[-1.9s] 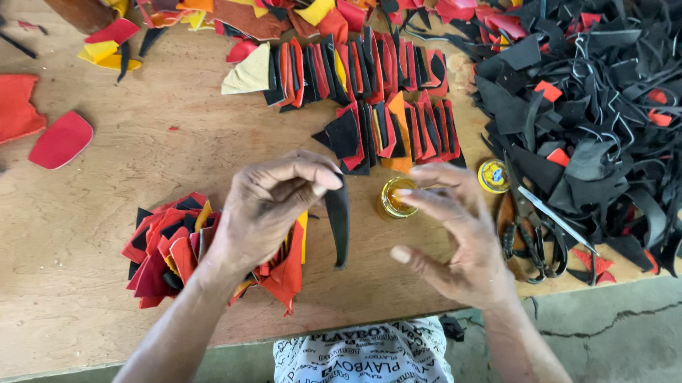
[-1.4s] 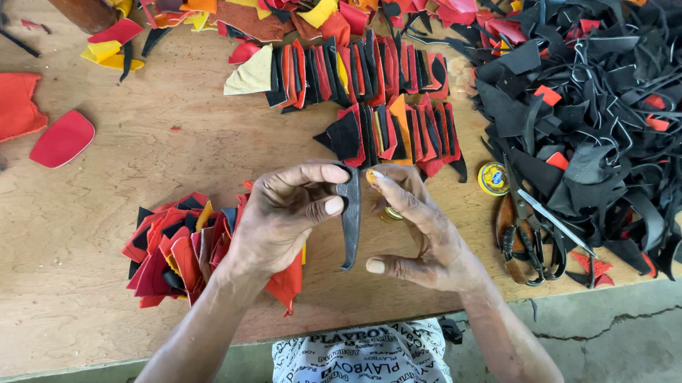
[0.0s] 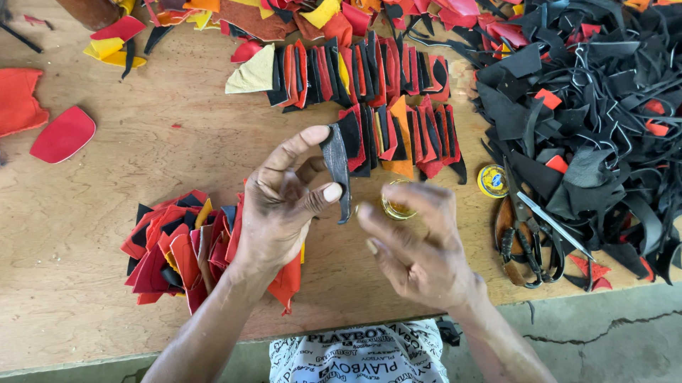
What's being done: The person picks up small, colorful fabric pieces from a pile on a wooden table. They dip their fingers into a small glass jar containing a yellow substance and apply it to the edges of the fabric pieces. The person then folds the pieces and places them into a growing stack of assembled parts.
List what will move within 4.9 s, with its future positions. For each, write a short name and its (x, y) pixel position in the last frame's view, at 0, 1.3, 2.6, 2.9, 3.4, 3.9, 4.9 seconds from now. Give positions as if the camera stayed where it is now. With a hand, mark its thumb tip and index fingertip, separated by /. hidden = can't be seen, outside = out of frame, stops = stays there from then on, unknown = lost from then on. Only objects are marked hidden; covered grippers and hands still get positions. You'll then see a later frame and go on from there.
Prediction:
narrow black fabric piece: (337, 170) (363, 198) (331, 162) (340, 141) (352, 129) (353, 132) (343, 130)
left hand: (338, 193)/(324, 132) (352, 213)/(351, 158) (337, 181)/(332, 150) (318, 156)/(341, 142) (345, 144)/(346, 130) (343, 150)/(344, 135) (304, 238)/(312, 227)
right hand: (374, 240)/(359, 216) (388, 214)/(368, 182) (396, 245)/(372, 230) (417, 226)/(412, 202) (425, 208)/(431, 174) (423, 205)/(429, 168) (403, 245)/(401, 200)

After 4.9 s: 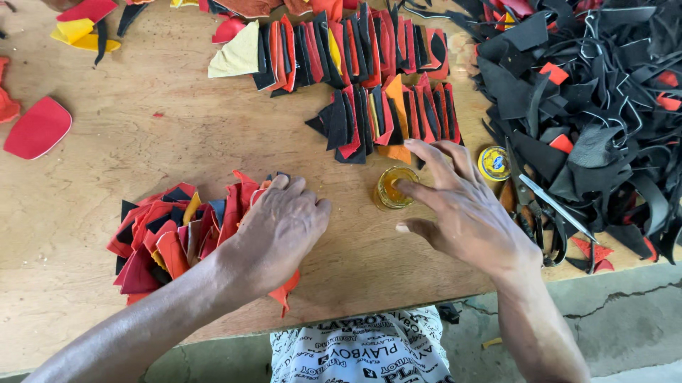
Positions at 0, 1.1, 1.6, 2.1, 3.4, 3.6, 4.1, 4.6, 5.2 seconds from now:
red fabric piece with thin tail: (286, 287) (294, 277) (305, 289) (345, 214) (344, 191) (338, 183) (330, 180) (338, 196) (345, 196)
left hand: (301, 230)/(308, 218) (292, 245)/(305, 246) (296, 286)/(315, 275) (326, 209)/(336, 186) (332, 190)/(340, 152) (327, 182)/(331, 144) (322, 179)/(321, 145) (327, 193)/(331, 160) (334, 194)/(337, 158)
right hand: (402, 235)/(400, 189) (425, 223)/(431, 187) (424, 225)/(426, 187) (411, 224)/(418, 183) (366, 253)/(363, 188) (363, 258)/(357, 201) (350, 273)/(344, 220) (364, 220)/(359, 185) (367, 222)/(355, 180)

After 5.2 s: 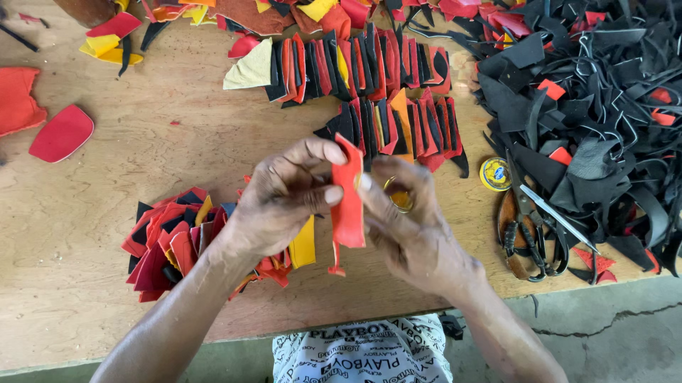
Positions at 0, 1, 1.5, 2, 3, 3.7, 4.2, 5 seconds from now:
red fabric piece with thin tail: (347, 196) (349, 84) (353, 80) (348, 78) (338, 108) stops
yellow fabric piece: (303, 244) (303, 244) (303, 244) (303, 244) (303, 244) (320, 239) (329, 203) (366, 197)
left hand: (338, 195)/(341, 161) (310, 137)/(326, 122) (319, 143)/(332, 128) (318, 151)/(332, 142) (308, 226)/(300, 200) (313, 219)/(321, 215) (322, 202)/(327, 178) (351, 197)/(356, 159)
right hand: (369, 225)/(357, 182) (436, 206)/(441, 173) (438, 201)/(446, 165) (439, 201)/(450, 162) (425, 240)/(422, 187) (409, 231)/(404, 195) (429, 239)/(425, 204) (384, 247)/(410, 145)

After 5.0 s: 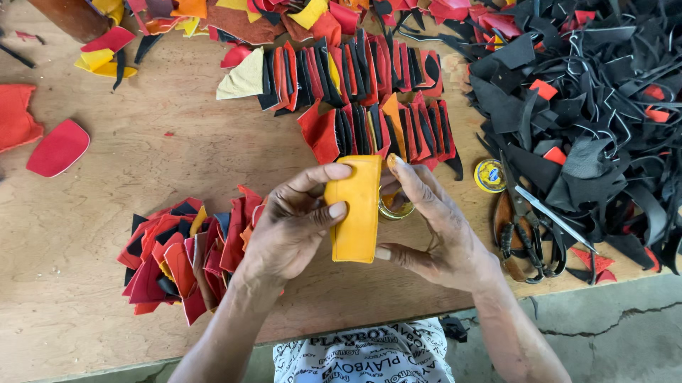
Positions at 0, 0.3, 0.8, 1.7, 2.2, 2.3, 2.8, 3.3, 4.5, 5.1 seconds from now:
yellow fabric piece: (356, 209) (356, 213) (351, 211) (326, 190) (327, 191) (330, 197) (345, 218) (331, 194) (311, 137) (318, 140)
left hand: (340, 209)/(344, 172) (340, 214)/(346, 176) (336, 212)/(342, 175) (315, 193)/(312, 159) (315, 194)/(312, 161) (319, 197)/(318, 165) (333, 216)/(336, 183) (322, 197)/(318, 163) (300, 142)/(306, 120) (297, 146)/(304, 139)
right hand: (374, 258)/(393, 159) (374, 255)/(391, 160) (371, 262)/(380, 175) (358, 266)/(345, 231) (365, 265)/(346, 249) (374, 237)/(354, 211) (371, 209)/(365, 156) (355, 263)/(342, 222) (417, 232)/(420, 191) (416, 229)/(418, 188)

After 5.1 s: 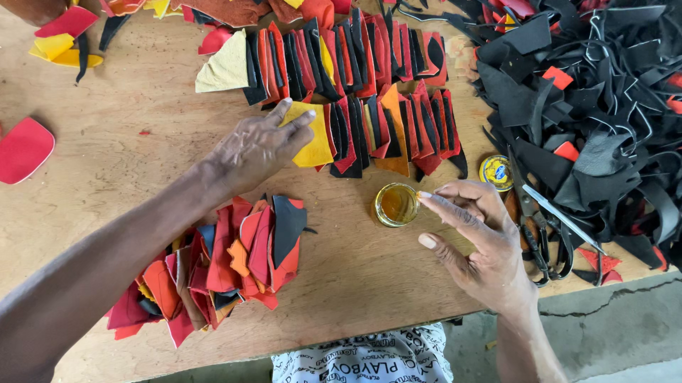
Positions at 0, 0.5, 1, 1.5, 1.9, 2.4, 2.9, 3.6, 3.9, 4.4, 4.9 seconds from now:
yellow fabric piece: (310, 137) (296, 143) stops
pointed black fabric piece: (287, 226) (287, 226) (287, 226) (310, 235) (284, 254) (322, 256) (345, 258) (331, 233) (330, 227) (330, 224) (341, 241)
left hand: (287, 139)/(294, 132) (281, 159)/(301, 139) (282, 236)/(281, 204) (307, 245)/(309, 217) (280, 269)/(265, 214) (321, 261)/(314, 235) (332, 266)/(341, 221) (325, 242)/(326, 197) (323, 235)/(325, 192) (325, 232)/(326, 188) (333, 243)/(335, 199)
right hand: (422, 240)/(426, 198) (419, 246)/(420, 199) (412, 259)/(399, 206) (399, 246)/(398, 213) (416, 261)/(411, 220) (431, 275)/(485, 222) (377, 311)/(379, 209) (362, 296)/(350, 237) (363, 292)/(359, 251) (367, 279)/(341, 275) (381, 229)/(353, 214)

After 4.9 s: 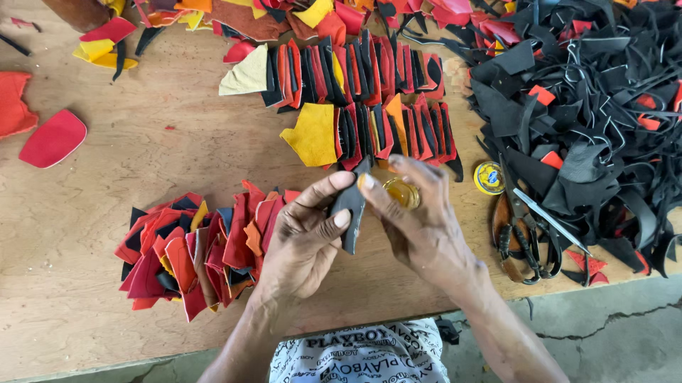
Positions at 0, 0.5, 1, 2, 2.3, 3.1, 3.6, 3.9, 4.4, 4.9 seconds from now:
pointed black fabric piece: (351, 206) (353, 211) (324, 190) (317, 127) stops
broad red fabric piece: (292, 197) (292, 197) (292, 197) (292, 197) (292, 197) (292, 197) (314, 229) (326, 229) (335, 216) (351, 217)
left hand: (342, 216)/(345, 179) (344, 220)/(348, 182) (327, 198)/(316, 174) (314, 142)/(317, 131) (318, 142)/(320, 126) (292, 206)/(293, 194) (308, 222)/(315, 201) (320, 217)/(327, 199) (331, 230)/(327, 191) (345, 220)/(350, 186)
right hand: (384, 212)/(361, 186) (375, 212)/(367, 166) (371, 265)/(367, 237) (404, 207)/(430, 127) (406, 195)/(424, 133) (393, 229)/(409, 154) (412, 236)/(402, 190) (409, 233)/(399, 197) (423, 235)/(410, 197) (417, 229)/(451, 177)

